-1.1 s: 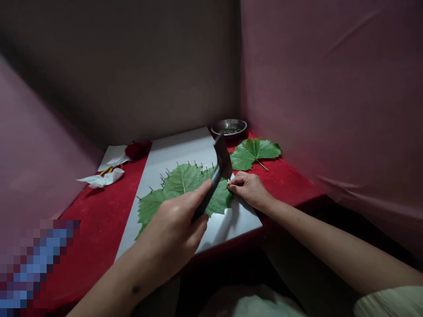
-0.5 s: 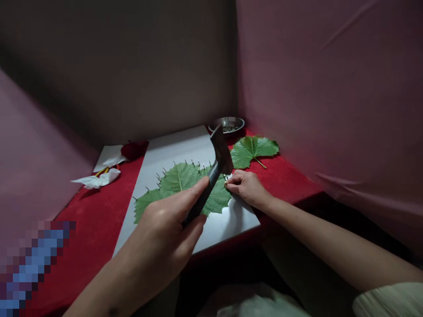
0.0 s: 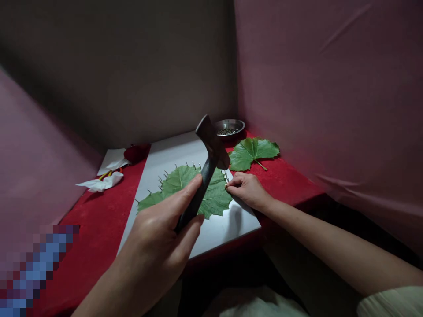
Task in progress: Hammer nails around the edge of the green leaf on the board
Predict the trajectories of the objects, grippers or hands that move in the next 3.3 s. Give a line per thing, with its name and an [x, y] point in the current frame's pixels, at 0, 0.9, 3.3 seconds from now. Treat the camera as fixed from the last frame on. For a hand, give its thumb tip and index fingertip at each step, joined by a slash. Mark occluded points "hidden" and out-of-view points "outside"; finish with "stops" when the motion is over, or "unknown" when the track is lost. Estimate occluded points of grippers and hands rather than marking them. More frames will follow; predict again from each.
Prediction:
hammer with dark handle: [202, 183] [198, 196] [169, 196]
left hand: [199, 216]/[206, 180] [195, 215]/[204, 184] [169, 219]/[171, 188]
right hand: [228, 187]/[226, 190] [233, 183]/[231, 181] [228, 182]/[227, 182]

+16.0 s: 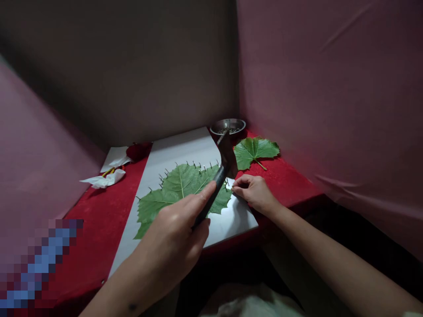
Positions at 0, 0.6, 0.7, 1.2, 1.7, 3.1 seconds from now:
hammer with dark handle: [212, 193] [212, 189] [209, 189] [217, 201] [212, 203] [202, 196]
left hand: [203, 217]/[219, 183] [203, 214]/[220, 182] [203, 213]/[218, 179] [206, 221]/[220, 190] [206, 221]/[219, 192] [199, 224]/[205, 187]

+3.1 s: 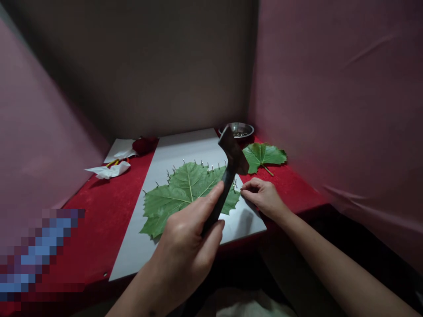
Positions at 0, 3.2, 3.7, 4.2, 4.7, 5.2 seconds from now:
hammer with dark handle: [221, 194] [97, 255] [96, 266] [101, 269] [105, 270] [105, 270]
small metal nail: hidden hidden hidden [199, 171] [172, 222] [133, 203]
left hand: [217, 220]/[225, 185] [110, 231]/[111, 218] [110, 237]/[111, 219] [110, 238]/[111, 219] [111, 240]/[113, 218] [111, 241]/[112, 218]
right hand: [243, 191]/[242, 191] [241, 134]/[240, 135] unknown

